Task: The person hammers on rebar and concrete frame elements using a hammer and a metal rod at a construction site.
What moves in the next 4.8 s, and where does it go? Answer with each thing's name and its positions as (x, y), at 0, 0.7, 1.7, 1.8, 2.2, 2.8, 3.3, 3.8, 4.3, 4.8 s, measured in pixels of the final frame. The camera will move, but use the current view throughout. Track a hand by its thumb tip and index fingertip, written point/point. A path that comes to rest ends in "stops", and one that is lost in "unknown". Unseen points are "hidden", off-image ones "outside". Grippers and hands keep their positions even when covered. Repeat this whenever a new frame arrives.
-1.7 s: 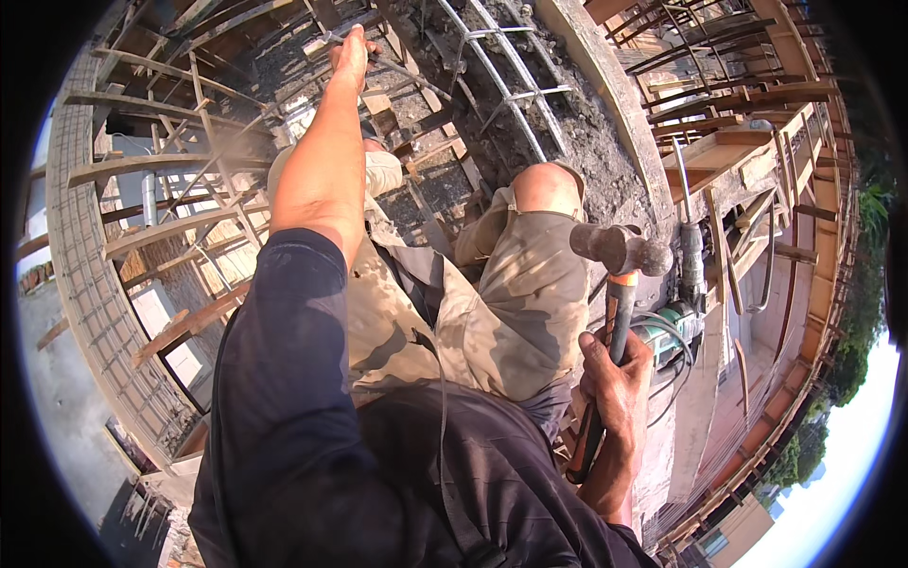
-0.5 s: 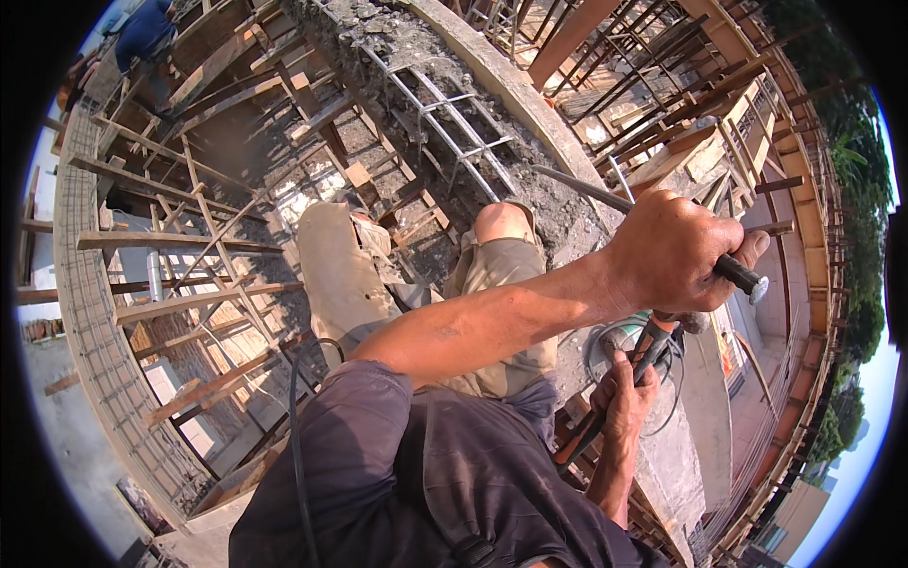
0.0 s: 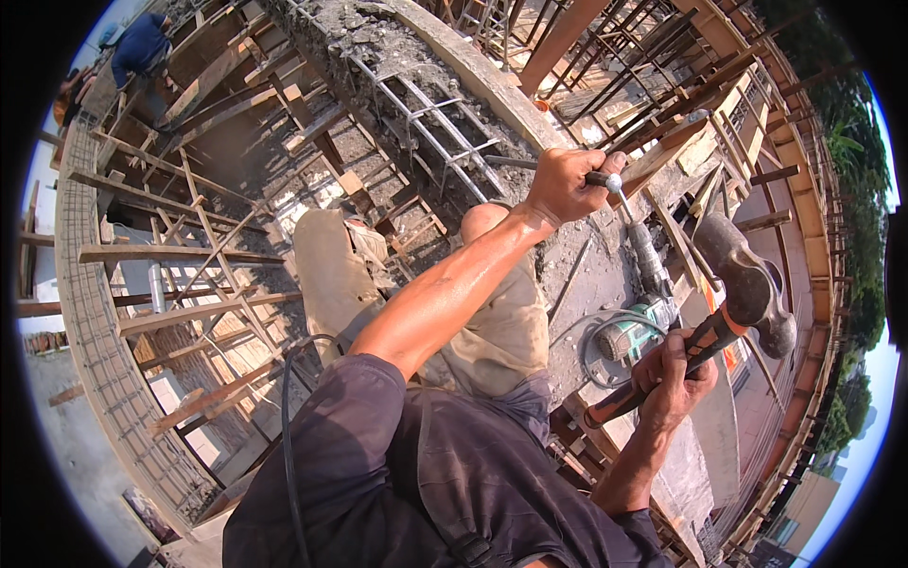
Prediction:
ball-peen hammer with black and orange handle: (705, 341) (804, 392) (737, 336) (829, 403) (631, 307) (647, 306) (752, 363) (641, 347) (616, 346) (692, 352)
steel chisel rod: (550, 168) (554, 173) (554, 166) (547, 164) (547, 158) (551, 163) (525, 164) (515, 72) (475, 115) (519, 186)
left hand: (620, 167)/(593, 184) (621, 176)/(609, 182) (617, 183)/(609, 174) (614, 179)/(604, 172) (610, 173)/(605, 163) (614, 184)/(605, 173) (604, 148)/(582, 165) (556, 12)/(550, 64) outside/(506, 53) (604, 156)/(577, 190)
right hand: (674, 335)/(667, 346) (810, 336)/(776, 377) (710, 318)/(707, 351) (821, 349)/(795, 384) (612, 309)/(618, 336) (622, 299)/(627, 326) (722, 330)/(719, 367) (615, 335)/(622, 357) (591, 338)/(596, 357) (665, 340)/(662, 360)

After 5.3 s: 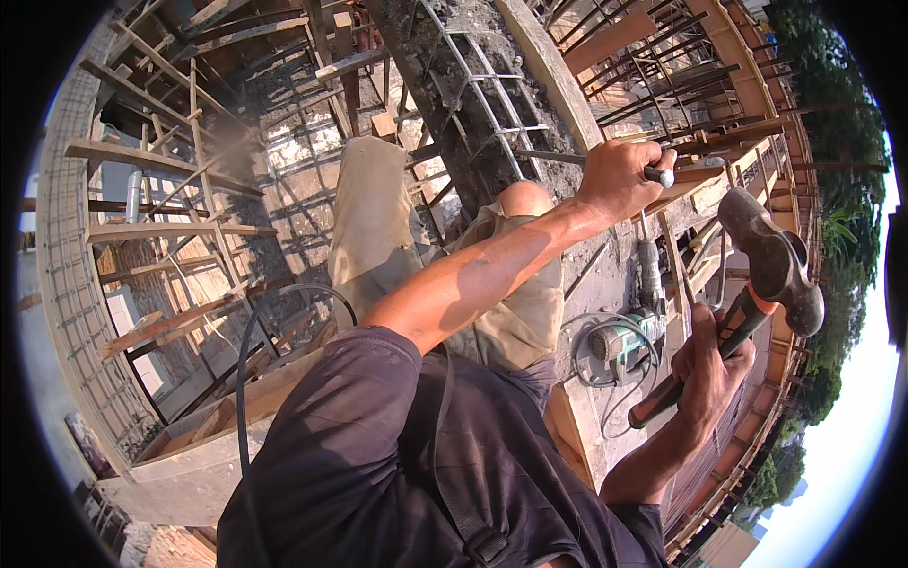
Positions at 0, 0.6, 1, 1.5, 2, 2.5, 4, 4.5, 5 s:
ball-peen hammer with black and orange handle: (732, 329) (780, 346) (629, 301) (758, 338) (685, 290) (672, 284) (855, 346) (856, 381) (775, 306)
steel chisel rod: (587, 162) (582, 168) (553, 158) (594, 149) (574, 149) (573, 149) (577, 152) (575, 157) (571, 156)
left hand: (669, 164)/(654, 177) (649, 193)/(650, 181) (633, 171)/(623, 173) (702, 135)/(666, 150) (663, 129)/(639, 144) (651, 151)/(638, 147) (644, 158)/(647, 148) (643, 164)/(636, 160) (640, 163)/(629, 159)
right hand: (710, 313)/(703, 339) (752, 318)/(746, 348) (619, 301)/(627, 329) (739, 318)/(739, 350) (660, 270)/(671, 298) (647, 267)/(655, 290) (886, 328)/(862, 354) (876, 323)/(851, 371) (752, 277)/(747, 310)

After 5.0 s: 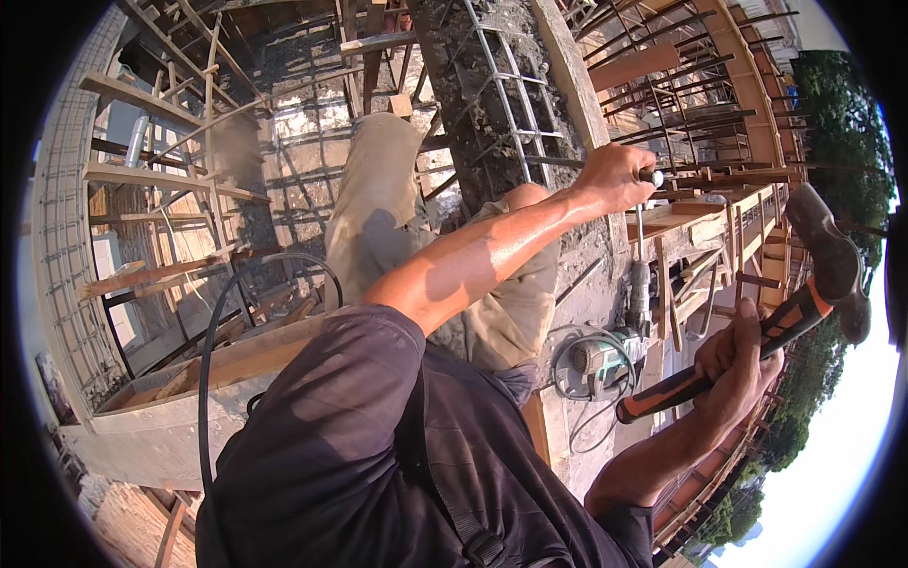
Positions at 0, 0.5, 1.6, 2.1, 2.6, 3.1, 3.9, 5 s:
ball-peen hammer with black and orange handle: (769, 335) (673, 304) (650, 292) (777, 352) (839, 392) (771, 339) (596, 343) (506, 328)
steel chisel rod: (587, 166) (588, 163) (582, 166) (582, 165) (581, 163) (579, 161) (584, 163) (604, 100)
left hand: (654, 184)/(643, 178) (650, 184)/(643, 181) (652, 191)/(640, 179) (644, 186)/(637, 179) (636, 179)/(628, 173) (630, 181)/(624, 172) (640, 176)/(601, 182) outside/(638, 30)
right hand: (750, 305)/(741, 336) (653, 293)/(659, 317) (632, 276)/(640, 302) (782, 316)/(756, 346) (868, 358)/(838, 393) (743, 313)/(732, 346) (577, 332)/(582, 352) (498, 343)/(498, 355)

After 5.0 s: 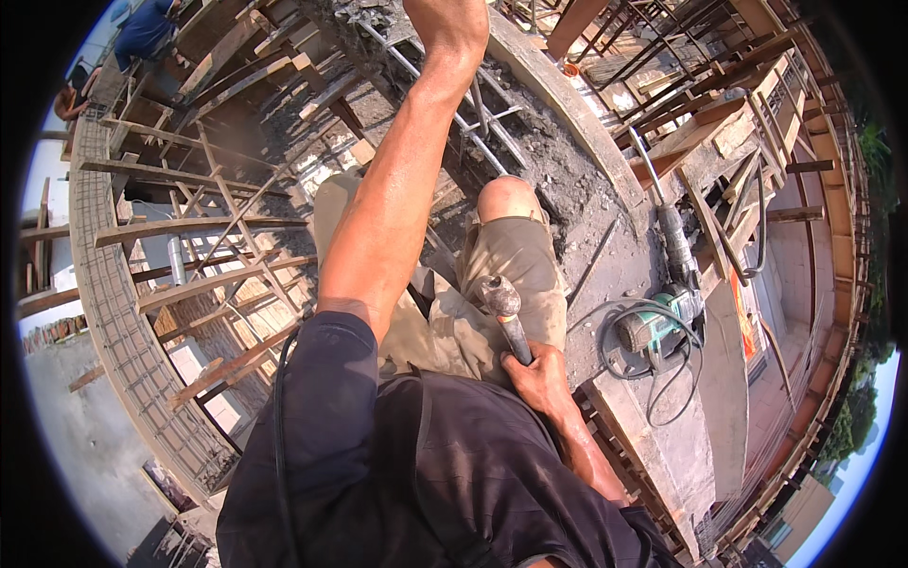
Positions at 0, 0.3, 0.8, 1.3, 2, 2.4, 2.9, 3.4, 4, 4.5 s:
ball-peen hammer with black and orange handle: (516, 338) (518, 333) (524, 333) (526, 331) (529, 328) (529, 325) (530, 326) (522, 249) (379, 70) (387, 129)
steel chisel rod: (471, 74) (314, 88) (361, 113) (359, 118) (361, 122) (335, 153) (376, 133) (426, 108) (422, 105) (425, 101)
left hand: outside (239, 0)/(257, 49) (316, 65)/(336, 100) (314, 72)/(338, 106) (317, 74)/(342, 106) (285, 118)/(318, 136) (359, 96)/(374, 122) (445, 89)/(438, 111) (445, 76)/(436, 92) (435, 86)/(432, 89)
right hand: (509, 356)/(517, 366) (509, 354)/(514, 359) (511, 351)/(519, 359) (512, 350)/(521, 359) (513, 349)/(525, 359) (513, 346)/(525, 359) (515, 348)/(524, 360) (481, 258)/(503, 260) (347, 71)/(386, 102) (349, 145)/(386, 155)

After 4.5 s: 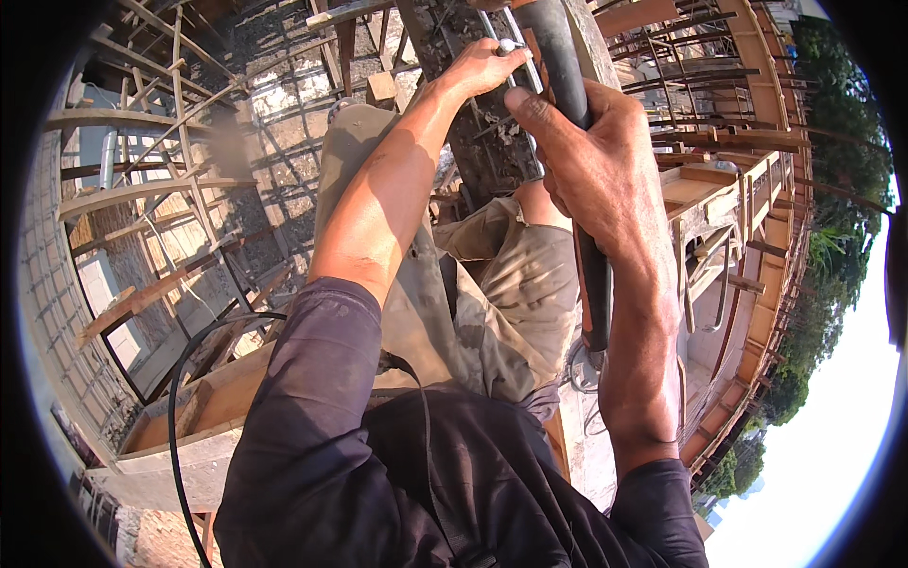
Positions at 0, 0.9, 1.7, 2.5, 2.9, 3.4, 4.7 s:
ball-peen hammer with black and orange handle: (572, 106) (579, 219) (551, 269) (567, 314) (548, 363) (581, 408) (615, 379)
steel chisel rod: (492, 64) (474, 127) (393, 56) (432, 104) (438, 103) (428, 96) (476, 160)
left hand: (518, 56)/(501, 55) (510, 116)/(487, 130) (396, 10)/(399, 40) (449, 79)/(439, 107) (454, 87)/(446, 109) (440, 68)/(432, 79) (515, 147)/(491, 157)
right hand: (513, 93)/(538, 129) (556, 237)/(560, 261) (532, 271)/(541, 287) (541, 321)/(545, 337) (519, 379)/(526, 382) (549, 412)/(552, 421) (595, 385)/(592, 394)

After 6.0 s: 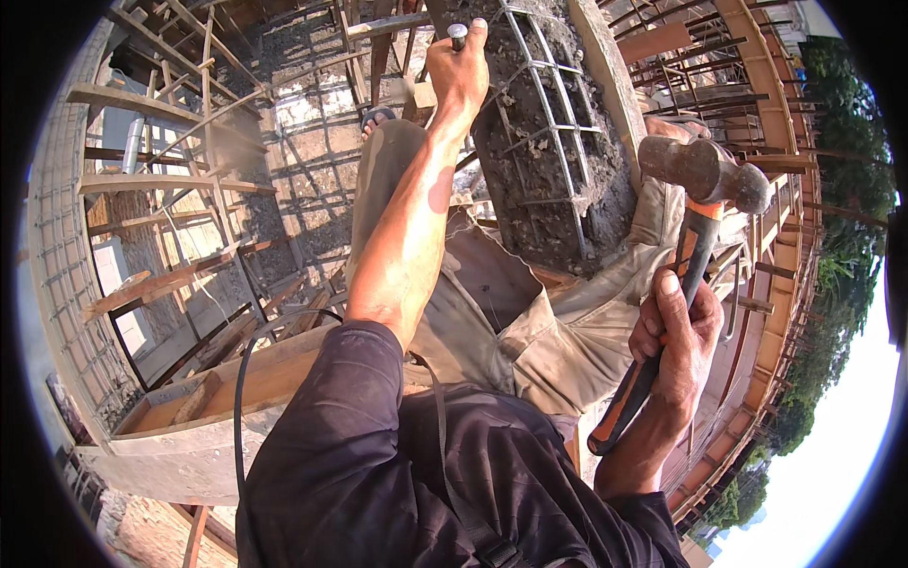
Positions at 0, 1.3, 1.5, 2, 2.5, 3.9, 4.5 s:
ball-peen hammer with black and orange handle: (688, 273) (830, 272) (783, 219) (828, 314) (797, 341) (865, 382) (871, 368)
steel chisel rod: (465, 74) (562, 109) (556, 102) (600, 113) (625, 107) (610, 108) (604, 107)
left hand: (478, 26)/(474, 64) (634, 78)/(628, 106) (628, 67)/(624, 90) (711, 106)/(692, 133) (716, 105)/(697, 133) (676, 123)/(670, 112) (677, 114)/(658, 118)
right hand: (664, 274)/(657, 288) (837, 212)/(800, 246) (768, 181)/(746, 228) (826, 280)/(795, 312) (793, 331)/(765, 347) unknown

